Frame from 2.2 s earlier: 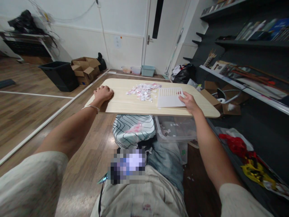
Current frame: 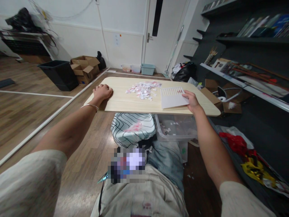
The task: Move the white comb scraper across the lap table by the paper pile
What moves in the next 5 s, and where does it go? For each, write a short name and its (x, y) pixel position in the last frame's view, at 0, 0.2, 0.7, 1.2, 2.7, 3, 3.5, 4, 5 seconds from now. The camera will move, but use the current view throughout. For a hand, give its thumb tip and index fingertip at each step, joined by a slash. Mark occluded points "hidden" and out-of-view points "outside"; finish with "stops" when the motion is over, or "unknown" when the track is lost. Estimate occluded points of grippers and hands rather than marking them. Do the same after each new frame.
white comb scraper: (174, 98) (175, 95) (173, 91) (171, 93) (172, 94) (171, 97) (173, 97) (171, 93) (174, 95)

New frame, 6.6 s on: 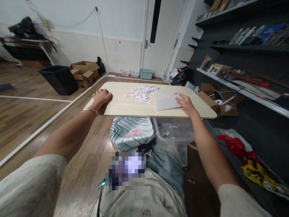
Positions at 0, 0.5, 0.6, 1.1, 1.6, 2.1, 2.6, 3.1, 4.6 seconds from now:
white comb scraper: (168, 99) (171, 100) (170, 97) (171, 94) (170, 97) (168, 97) (168, 97) (167, 99) (159, 109)
right hand: (172, 99)/(173, 94) (175, 98)/(177, 96) (175, 97)/(179, 95) (174, 97)/(180, 94) (173, 99)/(178, 96) (172, 100)/(176, 96) (172, 99)/(177, 96) (171, 101)/(174, 97) (165, 111)/(163, 104)

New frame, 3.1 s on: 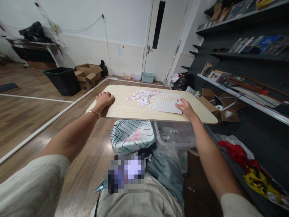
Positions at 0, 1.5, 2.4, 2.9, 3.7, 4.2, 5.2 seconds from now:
white comb scraper: (168, 103) (160, 113) (170, 105) (168, 105) (168, 104) (170, 105) (175, 106)
right hand: (172, 106)/(175, 101) (165, 115)/(164, 109) (175, 105)/(177, 102) (172, 104)/(176, 103) (173, 104)/(176, 102) (177, 105)/(178, 103) (179, 106)/(183, 103)

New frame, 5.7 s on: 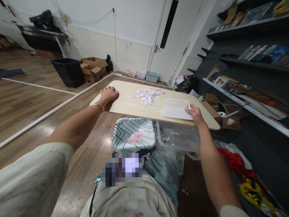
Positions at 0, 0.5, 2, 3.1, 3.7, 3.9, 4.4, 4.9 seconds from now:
white comb scraper: (177, 109) (179, 110) (179, 110) (181, 105) (183, 105) (181, 105) (178, 105) (178, 112)
right hand: (182, 110)/(185, 106) (184, 110)/(186, 106) (184, 110)/(185, 107) (186, 105)/(190, 105) (189, 105)/(192, 105) (187, 104)/(190, 104) (183, 105)/(187, 105) (183, 109)/(184, 107)

